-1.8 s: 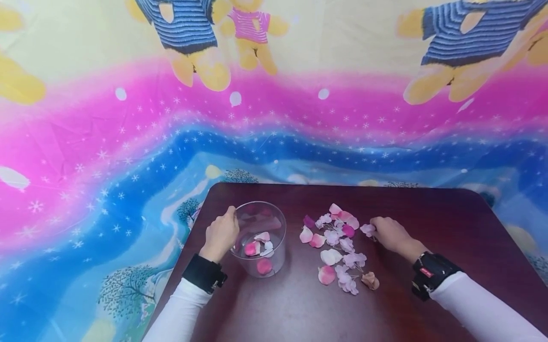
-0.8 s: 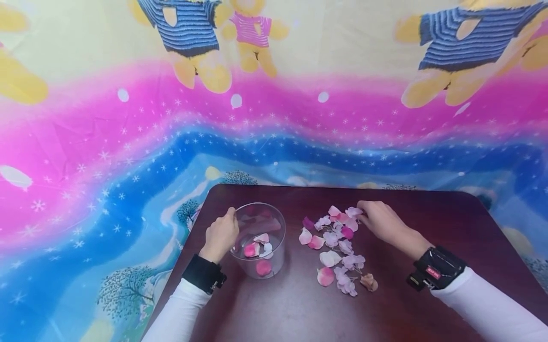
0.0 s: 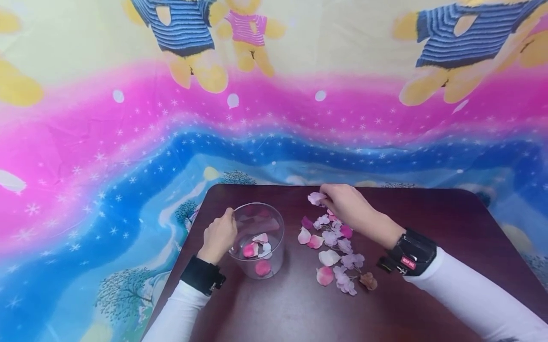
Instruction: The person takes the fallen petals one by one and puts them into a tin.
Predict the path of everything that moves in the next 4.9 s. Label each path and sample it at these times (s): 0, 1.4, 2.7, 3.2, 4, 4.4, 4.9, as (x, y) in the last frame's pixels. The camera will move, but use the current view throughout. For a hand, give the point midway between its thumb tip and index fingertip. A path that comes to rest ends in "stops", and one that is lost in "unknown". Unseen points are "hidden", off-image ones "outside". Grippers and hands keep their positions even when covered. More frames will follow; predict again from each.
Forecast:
pale lilac blossom: (316, 199) (272, 244) stops
right hand: (321, 201) (258, 233) (304, 198) (337, 201) (350, 219) (353, 225) (356, 228)

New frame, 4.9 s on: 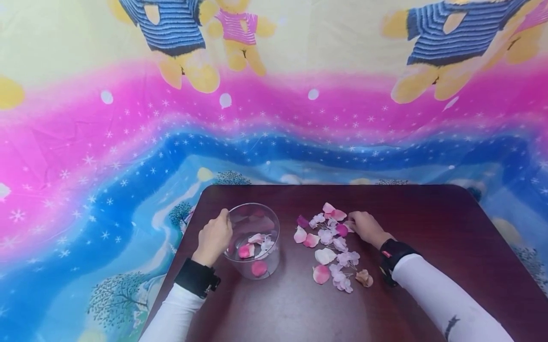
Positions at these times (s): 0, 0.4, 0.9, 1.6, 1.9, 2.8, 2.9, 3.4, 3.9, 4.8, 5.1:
pale pink petal: (349, 224) (350, 222) (351, 214) (345, 208) (340, 205) (314, 203) (310, 204) (286, 208) (261, 217) hidden hidden
right hand: (351, 225) (353, 221) (354, 213) (347, 207) (342, 203) (318, 200) (314, 201) (290, 205) (265, 214) (254, 236) (264, 223)

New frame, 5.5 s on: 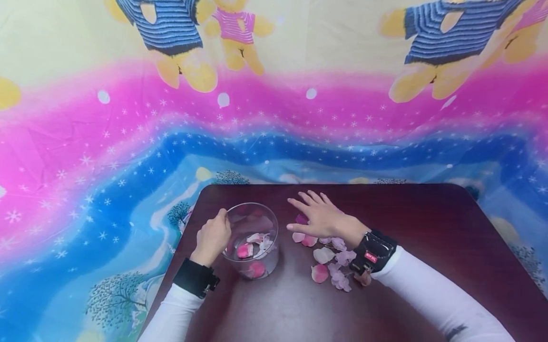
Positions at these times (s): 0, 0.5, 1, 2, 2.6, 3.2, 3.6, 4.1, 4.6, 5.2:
magenta petal with lilac blossom: (337, 228) (337, 228) (337, 228) (337, 226) (339, 225) (342, 219) (343, 213) (343, 211) (338, 203) (325, 196)
right hand: (289, 213) (319, 213) (334, 215) (341, 230) (345, 229) (348, 223) (349, 219) (350, 215) (344, 207) (331, 199)

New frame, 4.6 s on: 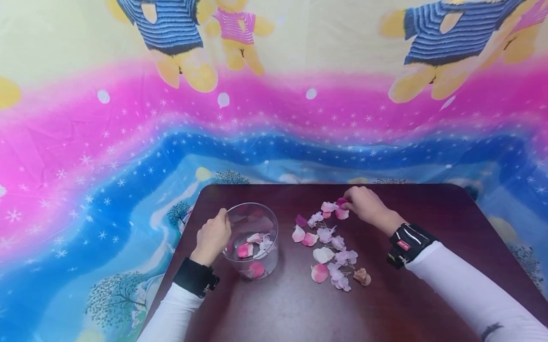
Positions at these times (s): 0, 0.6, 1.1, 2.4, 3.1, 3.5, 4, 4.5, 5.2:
magenta petal with lilac blossom: (337, 203) (325, 196) (306, 195) hidden (261, 252) stops
right hand: (344, 207) (331, 199) (313, 198) (252, 233) (266, 225) (289, 208) (322, 199) (340, 206) (344, 218)

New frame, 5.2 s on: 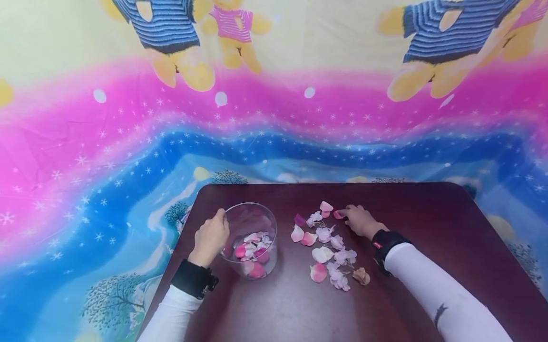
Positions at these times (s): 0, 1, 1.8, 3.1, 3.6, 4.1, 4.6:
pink and white petal: (340, 214) (346, 223) (339, 219) (298, 223) (268, 227) (250, 231) hidden
right hand: (343, 218) (352, 225) (343, 219) (299, 225) (269, 228) (252, 235) (250, 248)

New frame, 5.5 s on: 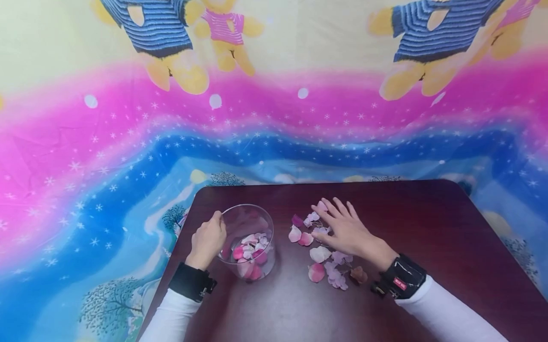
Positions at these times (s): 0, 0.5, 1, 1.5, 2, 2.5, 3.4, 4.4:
tan withered petal: (359, 275) (359, 275) (359, 275) (359, 275) (358, 275) (358, 275) (362, 254) (333, 219)
right hand: (313, 221) (335, 232) (348, 260) (355, 273) (361, 282) (362, 282) (364, 259) (334, 223)

